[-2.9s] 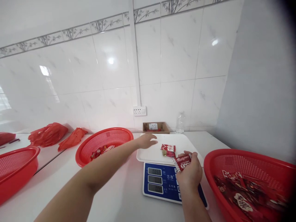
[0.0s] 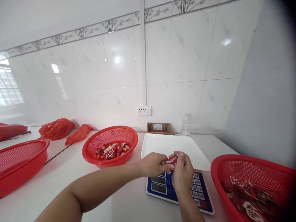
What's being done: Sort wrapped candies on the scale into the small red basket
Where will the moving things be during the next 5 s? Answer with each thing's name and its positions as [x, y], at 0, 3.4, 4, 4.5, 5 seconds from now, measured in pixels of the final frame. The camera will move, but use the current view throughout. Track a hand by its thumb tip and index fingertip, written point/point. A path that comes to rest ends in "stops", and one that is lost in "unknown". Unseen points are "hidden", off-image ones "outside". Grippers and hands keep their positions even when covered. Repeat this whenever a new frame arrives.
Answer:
left hand: [172, 166]/[167, 167] [161, 151]/[164, 151] [164, 148]/[165, 150] [178, 152]/[180, 156] [176, 155]/[180, 154]
right hand: [183, 152]/[175, 154] outside [262, 189]/[253, 177] [256, 194]/[259, 193] [211, 152]/[213, 145]

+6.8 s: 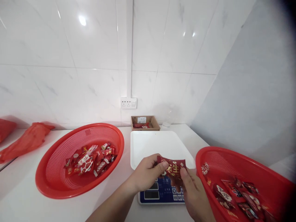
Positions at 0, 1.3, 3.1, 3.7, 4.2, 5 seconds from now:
dark red packet with gold lettering: [172, 168] [173, 168] [149, 148] stops
left hand: [169, 162]/[168, 170] [164, 156]/[158, 169] [167, 164]/[168, 154] [169, 170]/[170, 157] [171, 170]/[171, 158] [177, 175]/[177, 164]
right hand: [178, 166]/[173, 180] [181, 166]/[181, 180] [245, 200]/[241, 194] unknown

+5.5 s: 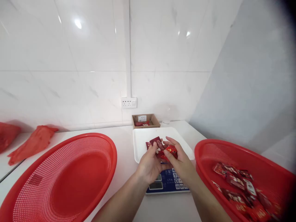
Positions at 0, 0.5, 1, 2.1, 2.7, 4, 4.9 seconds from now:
maroon packet with white emblem: [155, 144] [148, 143] [147, 140] [158, 143] [159, 144] [165, 148] [176, 152]
small pinkish red square candy: hidden hidden [173, 143] [172, 150] [172, 150] hidden [165, 145]
bright red candy with yellow lettering: [171, 150] [152, 151] [150, 149] [160, 167] stops
left hand: [157, 141]/[166, 142] [147, 141]/[155, 140] [145, 138]/[152, 141] [163, 146]/[167, 148] [163, 147]/[166, 152] [167, 152]/[166, 149] [165, 150]/[162, 159]
right hand: [165, 148]/[166, 137] [155, 152]/[152, 138] [169, 141]/[169, 133] [166, 149]/[167, 147] [166, 149]/[167, 156] [168, 149]/[168, 156] [169, 150]/[171, 166]

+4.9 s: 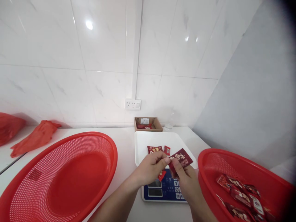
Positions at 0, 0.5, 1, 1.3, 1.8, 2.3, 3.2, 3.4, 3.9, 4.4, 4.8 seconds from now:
maroon packet with white emblem: [181, 160] [182, 188] [173, 198] [179, 196] [188, 155] [176, 145] [181, 143] [177, 146] [180, 145] [179, 144] [178, 144]
bright red candy with yellow lettering: [161, 175] [159, 182] [157, 190] [156, 194] [166, 147] [159, 144] [174, 159] stops
bright red candy with yellow lettering: hidden hidden hidden [158, 217] [171, 163] [162, 152] [165, 135] [166, 136] [169, 137] [168, 138] [173, 137]
left hand: [170, 157]/[165, 166] outside unknown
right hand: [174, 158]/[174, 174] [176, 184]/[175, 197] [166, 196]/[167, 208] [172, 191]/[168, 195] [175, 151]/[172, 154] [164, 142]/[162, 148] [172, 139]/[170, 143] [167, 143]/[165, 146] [169, 142]/[169, 146] [169, 142]/[169, 146] [171, 142]/[171, 147]

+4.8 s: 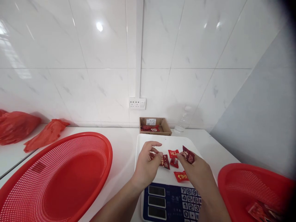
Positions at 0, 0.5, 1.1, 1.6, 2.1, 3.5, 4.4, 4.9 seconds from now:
maroon packet with white emblem: [188, 155] [166, 157] [165, 156] [163, 155] [160, 151] [171, 151] stops
left hand: [161, 153]/[161, 146] [176, 163]/[171, 151] [162, 150]/[164, 151] [162, 148]/[164, 159] [164, 148]/[165, 148] [160, 148]/[158, 157] [162, 167]/[168, 162] [163, 159]/[166, 150]
right hand: [179, 152]/[179, 157] [168, 159]/[165, 146] [168, 154]/[167, 164] [168, 153]/[167, 170] [169, 154]/[168, 171] [177, 149]/[175, 155] [174, 168]/[165, 157] [214, 194]/[206, 179]

